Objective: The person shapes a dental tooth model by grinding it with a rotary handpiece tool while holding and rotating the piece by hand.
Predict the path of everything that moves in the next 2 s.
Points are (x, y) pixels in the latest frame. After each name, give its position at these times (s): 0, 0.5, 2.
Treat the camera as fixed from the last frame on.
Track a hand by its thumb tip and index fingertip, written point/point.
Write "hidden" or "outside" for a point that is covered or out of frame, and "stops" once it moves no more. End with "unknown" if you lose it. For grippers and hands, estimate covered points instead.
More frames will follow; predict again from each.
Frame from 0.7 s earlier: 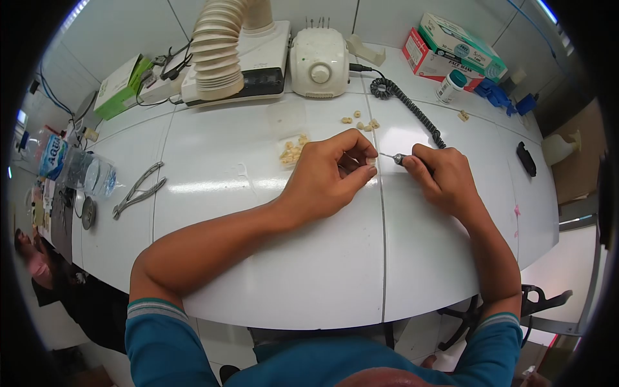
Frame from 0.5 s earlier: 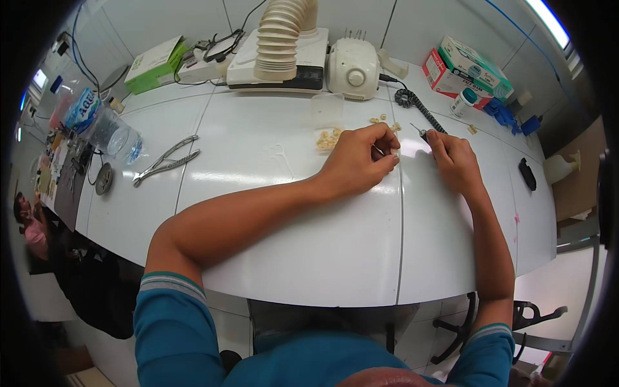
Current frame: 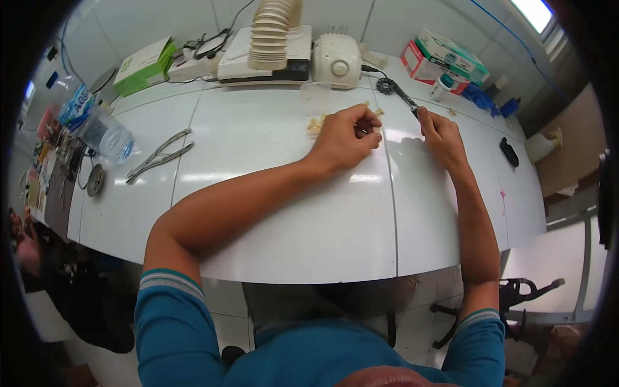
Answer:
rotary handpiece with coiled cord: (421, 117) (437, 127) (410, 152)
small ivory tooth model: (376, 130) (379, 136) (382, 141)
right hand: (419, 108)/(422, 128) (428, 122)/(438, 142) (401, 150)/(416, 160)

